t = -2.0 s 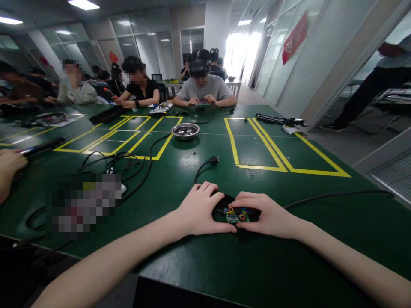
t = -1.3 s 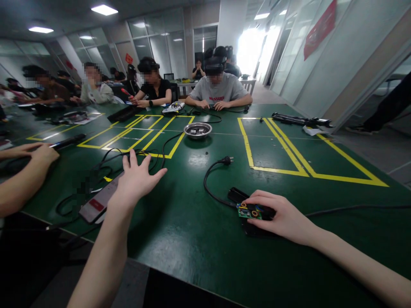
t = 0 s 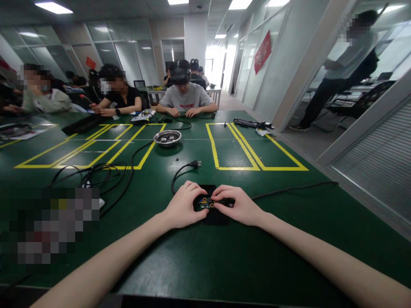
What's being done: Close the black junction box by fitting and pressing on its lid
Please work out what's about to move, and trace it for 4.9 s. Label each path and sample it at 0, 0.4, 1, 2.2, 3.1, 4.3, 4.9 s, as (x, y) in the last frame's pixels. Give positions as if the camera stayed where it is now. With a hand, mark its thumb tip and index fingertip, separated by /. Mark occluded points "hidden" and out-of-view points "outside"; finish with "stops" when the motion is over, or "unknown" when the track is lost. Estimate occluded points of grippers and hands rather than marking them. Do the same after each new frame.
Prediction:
green circuit board with black power cord: (207, 204) (207, 199) (207, 195) (209, 200) (209, 206) (209, 203) (208, 200)
left hand: (206, 211)/(209, 199) (205, 205)/(212, 185) (196, 196)/(199, 195) (191, 197)/(195, 199) (192, 206)/(194, 207) (196, 201)/(196, 207) (196, 195)/(198, 198)
right hand: (214, 206)/(212, 205) (214, 202)/(211, 201) (219, 205)/(207, 189) (229, 196)/(227, 200) (227, 205)/(226, 207) (220, 199)/(226, 206) (220, 191)/(220, 192)

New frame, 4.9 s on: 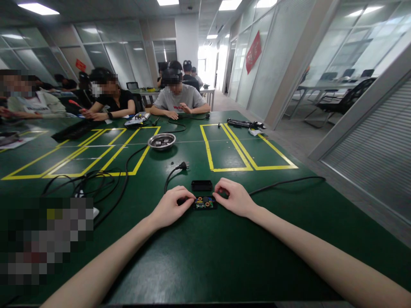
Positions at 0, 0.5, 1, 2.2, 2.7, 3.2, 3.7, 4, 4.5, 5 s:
black junction box lid: (202, 185) (203, 191) (203, 191) (203, 195) (206, 202) (206, 204) (206, 204) (206, 205) stops
left hand: (192, 198)/(194, 201) (192, 193)/(191, 196) (193, 194)/(191, 195) (193, 191)/(195, 196) (196, 211)/(196, 202) (201, 210)/(201, 203) (204, 212)/(203, 202) (204, 212)/(204, 203) (206, 212)/(204, 202) (206, 214)/(206, 199)
right hand: (215, 193)/(215, 194) (212, 193)/(211, 188) (212, 193)/(207, 189) (213, 195)/(209, 194) (214, 211)/(205, 201) (209, 208)/(201, 201) (209, 210)/(206, 204) (207, 212)/(204, 203) (207, 210)/(203, 202) (209, 212)/(204, 206)

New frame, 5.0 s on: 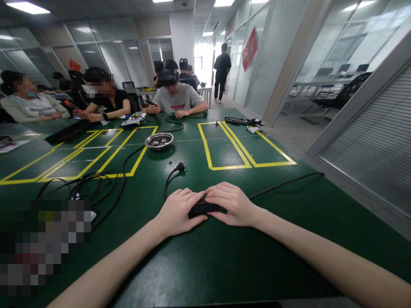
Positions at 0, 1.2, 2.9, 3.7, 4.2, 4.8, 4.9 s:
black junction box lid: (205, 207) (255, 149) (278, 152) (285, 156) (279, 157) (272, 157) (271, 157)
black junction box base: (205, 212) (254, 152) (275, 163) (277, 163) (274, 163) (271, 162) (270, 161)
left hand: (206, 214)/(205, 198) (192, 201)/(200, 190) (195, 207)/(200, 200) (195, 208)/(199, 202) stops
right hand: (209, 212)/(204, 206) (253, 154)/(259, 153) (279, 153)/(278, 155) (276, 156)/(279, 158) unknown

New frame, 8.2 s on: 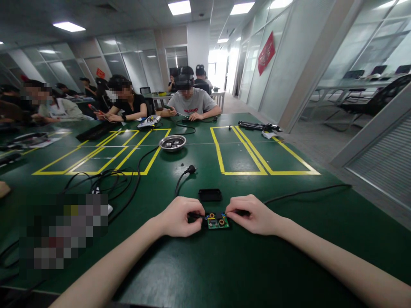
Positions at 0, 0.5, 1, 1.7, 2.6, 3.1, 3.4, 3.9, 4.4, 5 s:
green circuit board with black power cord: (217, 221) (215, 214) (217, 214) (217, 214) (216, 209) stops
black junction box lid: (210, 195) (210, 195) (210, 195) (210, 195) (214, 195) (216, 197) (217, 197) (217, 197) (217, 198) (217, 204)
left hand: (199, 221)/(202, 222) (200, 215)/(202, 214) (204, 214)/(207, 217) (205, 212)/(201, 217) (203, 207)/(202, 195) (202, 208)/(208, 190) (202, 207)/(209, 192) (203, 207)/(210, 193) (202, 207)/(210, 193) (204, 215)/(212, 201)
right hand: (227, 214)/(229, 220) (227, 213)/(229, 217) (229, 206)/(230, 211) (226, 201)/(224, 201) (227, 200)/(220, 192) (225, 199)/(221, 196) (226, 201)/(223, 197) (226, 202)/(225, 199) (225, 201)/(222, 197) (229, 208)/(224, 203)

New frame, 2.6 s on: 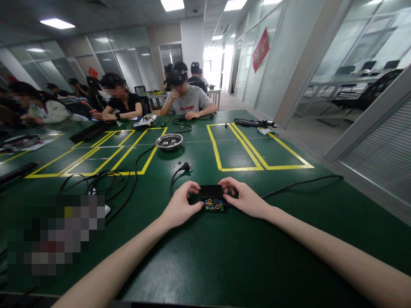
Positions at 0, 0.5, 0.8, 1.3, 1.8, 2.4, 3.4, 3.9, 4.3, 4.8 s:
black junction box lid: (211, 191) (213, 193) (214, 193) (213, 193) (214, 193) (214, 200) (218, 206) stops
left hand: (201, 204)/(200, 192) (200, 204)/(206, 187) (200, 204)/(207, 189) (201, 204)/(208, 189) (200, 204)/(207, 190) (202, 211)/(210, 197) (210, 214)/(211, 205) (213, 213)/(211, 206) (214, 215)/(212, 207) (216, 214)/(214, 203)
right hand: (225, 196)/(217, 188) (223, 196)/(218, 192) (223, 197)/(220, 193) (224, 198)/(222, 195) (223, 197)/(219, 194) (227, 204)/(221, 199) (221, 210)/(212, 205) (220, 212)/(210, 204) (219, 213)/(211, 205) (219, 214)/(215, 205)

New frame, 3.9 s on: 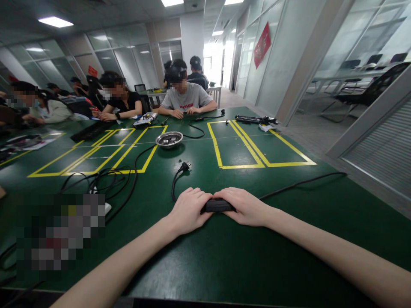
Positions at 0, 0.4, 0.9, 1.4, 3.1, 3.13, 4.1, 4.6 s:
black junction box lid: (217, 204) (216, 204) (217, 202) (222, 205) (294, 158) (295, 157) (287, 159) hidden
black junction box base: (217, 210) (216, 210) (217, 207) (222, 210) (291, 161) (292, 160) hidden hidden
left hand: (213, 211)/(212, 204) (215, 212)/(212, 204) (217, 212)/(214, 201) (218, 212)/(219, 196) (210, 214)/(218, 204) (210, 214)/(218, 204) (210, 214)/(218, 208) (210, 214)/(218, 208)
right hand: (221, 210)/(211, 202) (220, 210)/(212, 202) (220, 212)/(216, 202) (223, 213)/(224, 207) unknown

